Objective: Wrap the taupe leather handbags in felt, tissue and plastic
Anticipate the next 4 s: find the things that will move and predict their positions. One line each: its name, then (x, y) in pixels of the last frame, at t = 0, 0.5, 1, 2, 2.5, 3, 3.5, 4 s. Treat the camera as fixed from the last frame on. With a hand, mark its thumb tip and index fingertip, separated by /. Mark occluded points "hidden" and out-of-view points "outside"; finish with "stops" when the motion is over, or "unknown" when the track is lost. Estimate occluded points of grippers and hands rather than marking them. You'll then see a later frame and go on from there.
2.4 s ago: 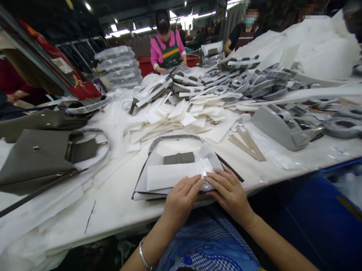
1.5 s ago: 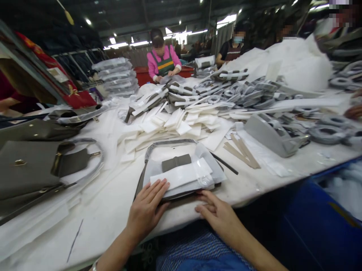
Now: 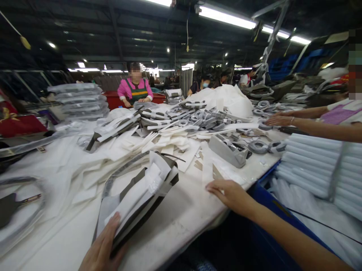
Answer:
taupe handbag wrapped in felt: (140, 197) (139, 197) (128, 189) (169, 219) (173, 220) (175, 223) (180, 214) (176, 219)
white tissue strip: (208, 170) (198, 242) (166, 245) (146, 190) (150, 188) (145, 223) (156, 249) (139, 191)
left hand: (122, 236)/(116, 219) (120, 237)/(113, 220) (108, 234)/(89, 221) (163, 265)/(172, 242) (168, 267)/(177, 244) (168, 267)/(176, 242) (168, 263)/(168, 249) (168, 260)/(171, 247)
right hand: (210, 188)/(207, 191) (185, 221)/(187, 196) (152, 250)/(141, 230) (145, 189)/(155, 189) (141, 181)/(146, 180) (152, 220)/(150, 223) (168, 242)/(159, 251) (133, 174)/(136, 174)

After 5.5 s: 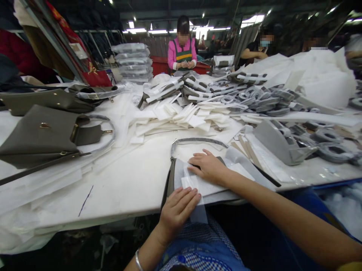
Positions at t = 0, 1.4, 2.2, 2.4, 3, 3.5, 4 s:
taupe handbag wrapped in felt: (210, 179) (208, 167) (208, 168) (208, 167) (211, 170) (207, 165) (204, 168)
white tissue strip: (192, 190) (184, 195) (181, 204) (180, 208) (189, 206) (188, 180) (187, 174)
left hand: (190, 206)/(199, 196) (183, 181)/(192, 174) (182, 183)/(192, 174) (182, 184)/(192, 175) (183, 187)/(193, 179) (181, 185)/(187, 181) (183, 185)/(188, 180)
right hand: (189, 168)/(187, 164) (194, 193)/(190, 193) (192, 212)/(181, 207) (186, 209)/(177, 207) (199, 207)/(185, 208) (189, 170)/(189, 173) (188, 168)/(189, 165)

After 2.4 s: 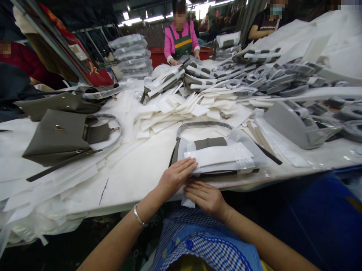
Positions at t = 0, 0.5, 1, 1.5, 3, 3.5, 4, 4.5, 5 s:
taupe handbag wrapped in felt: (214, 156) (217, 158) (212, 154) (210, 157) hidden (213, 157) (211, 156) (204, 160) (201, 158)
white tissue strip: (188, 196) (196, 193) (194, 169) (193, 164) hidden (193, 166) stops
piece of clear tape: hidden hidden hidden hidden outside (337, 141) (262, 164) (191, 164) (193, 163)
left hand: (188, 173)/(198, 164) (190, 176)/(199, 168) (188, 174)/(193, 170) (189, 175)/(194, 170) unknown
right hand: (194, 196)/(185, 195) (206, 193)/(192, 195) (195, 160)/(195, 163) (194, 158)/(195, 155) outside (341, 139)/(340, 143) (270, 161)/(259, 161) (195, 162)/(198, 162) (192, 161)/(193, 160)

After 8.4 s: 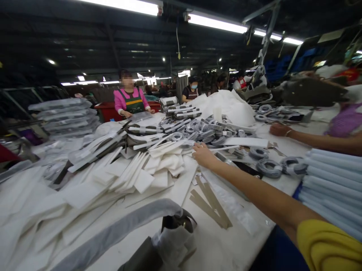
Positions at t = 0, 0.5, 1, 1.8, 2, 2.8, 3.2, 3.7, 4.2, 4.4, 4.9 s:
hang tag with string: hidden (186, 148) (191, 154) outside outside hidden hidden hidden hidden hidden hidden
right hand: (196, 158)/(194, 158) (185, 150)/(186, 149) (193, 149)/(195, 153) outside outside unknown

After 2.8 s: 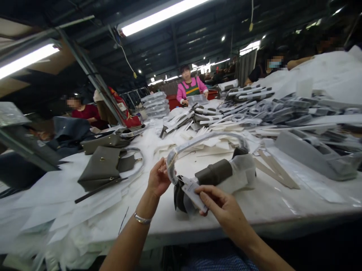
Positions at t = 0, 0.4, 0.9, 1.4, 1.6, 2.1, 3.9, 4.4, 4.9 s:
hang tag with string: (194, 193) (183, 195) (174, 191) (167, 193) (165, 196) (169, 198) hidden hidden hidden
coiled wrapped shoulder strap: hidden hidden hidden hidden hidden hidden outside outside (262, 177)
left hand: (166, 159)/(165, 164) (164, 182)/(166, 180) (170, 198)/(169, 181) (170, 198)/(167, 184) (167, 194)/(166, 180) (168, 193)/(174, 188) unknown
right hand: (201, 194)/(197, 190) (191, 208)/(179, 202) (180, 195)/(173, 192) (169, 193)/(161, 178) (166, 200)/(160, 175) (163, 211)/(157, 183) (312, 151)/(304, 148) outside (285, 170)/(264, 173)

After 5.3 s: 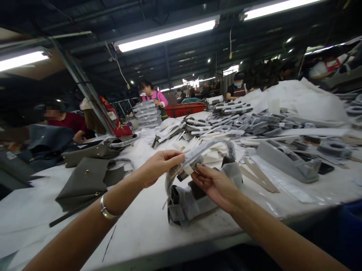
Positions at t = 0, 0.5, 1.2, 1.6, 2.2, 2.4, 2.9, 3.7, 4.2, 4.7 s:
taupe handbag wrapped in felt: (201, 196) (198, 196) (201, 194) (201, 188) (201, 198) (202, 197) (198, 201) (195, 209) (193, 208) (195, 206)
white tissue strip: (188, 205) (187, 204) (198, 199) (197, 194) (200, 210) (199, 211) (194, 215) (193, 218) (190, 216) (191, 216)
coiled wrapped shoulder strap: (191, 166) (193, 157) (218, 159) (211, 145) (208, 161) (206, 163) (203, 161) (206, 163) (197, 163) (200, 163)
tan paper strip: hidden hidden hidden (249, 174) (247, 173) (248, 170) (215, 175) (211, 181) (199, 171) (189, 168)
left hand: (187, 155)/(188, 160) (192, 157)/(191, 159) (201, 163)/(198, 166) (192, 142)/(188, 144) (192, 158)/(189, 162) (191, 158)/(189, 163) (196, 158)/(192, 166) (196, 167)/(192, 164) (194, 162)/(174, 140) (195, 168)/(183, 144)
right hand: (198, 165)/(198, 164) (202, 159)/(201, 154) (229, 166)/(222, 167) (255, 182)/(256, 180) (253, 182)/(257, 182) (253, 177)/(253, 177) (227, 180)/(224, 186) (201, 164)/(193, 170) (204, 158)/(196, 167) (197, 172)/(194, 174)

